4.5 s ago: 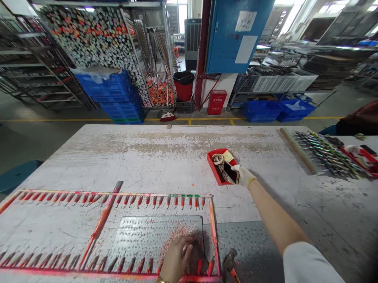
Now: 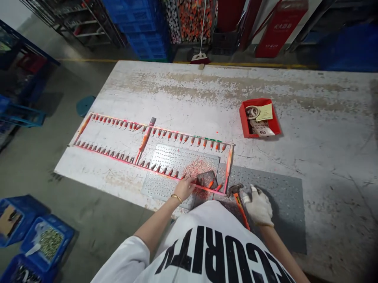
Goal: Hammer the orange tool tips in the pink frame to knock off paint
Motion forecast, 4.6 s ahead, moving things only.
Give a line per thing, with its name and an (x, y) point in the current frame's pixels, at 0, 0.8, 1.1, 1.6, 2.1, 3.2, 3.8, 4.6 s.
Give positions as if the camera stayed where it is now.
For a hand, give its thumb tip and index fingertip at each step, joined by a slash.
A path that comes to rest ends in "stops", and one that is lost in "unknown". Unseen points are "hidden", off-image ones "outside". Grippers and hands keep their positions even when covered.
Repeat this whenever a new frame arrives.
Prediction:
claw hammer with orange handle: (239, 202) (239, 195) (244, 198) (236, 203) (220, 185) (218, 185) (219, 182) (218, 178)
left hand: (194, 185)/(197, 180) (191, 199)/(193, 197) (202, 186)/(200, 184) (206, 180)/(206, 179) (208, 181)/(207, 180) stops
right hand: (246, 192)/(252, 185) (237, 205)/(242, 200) (242, 205)/(247, 201) (236, 210)/(239, 205) (220, 193)/(223, 186) (221, 194)/(223, 185) (222, 193)/(224, 185) (222, 191)/(221, 179)

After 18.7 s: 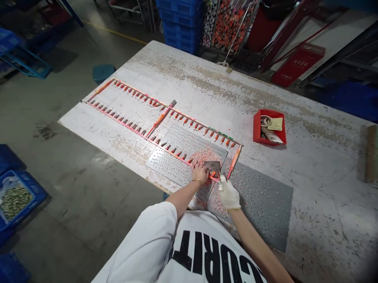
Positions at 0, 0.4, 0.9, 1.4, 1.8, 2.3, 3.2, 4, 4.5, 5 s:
claw hammer with orange handle: (218, 176) (225, 171) (222, 172) (222, 172) (219, 175) (218, 176) stops

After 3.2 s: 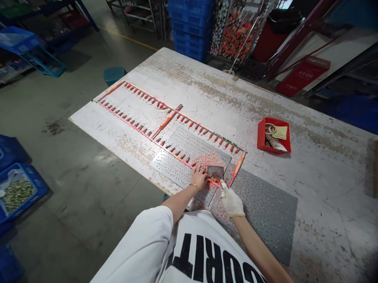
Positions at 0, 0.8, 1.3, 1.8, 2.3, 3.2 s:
right hand: (222, 193)/(222, 182) (218, 192)/(222, 186) (217, 194)/(221, 189) (218, 195)/(222, 189) (217, 196)/(221, 191) (220, 191)/(225, 185)

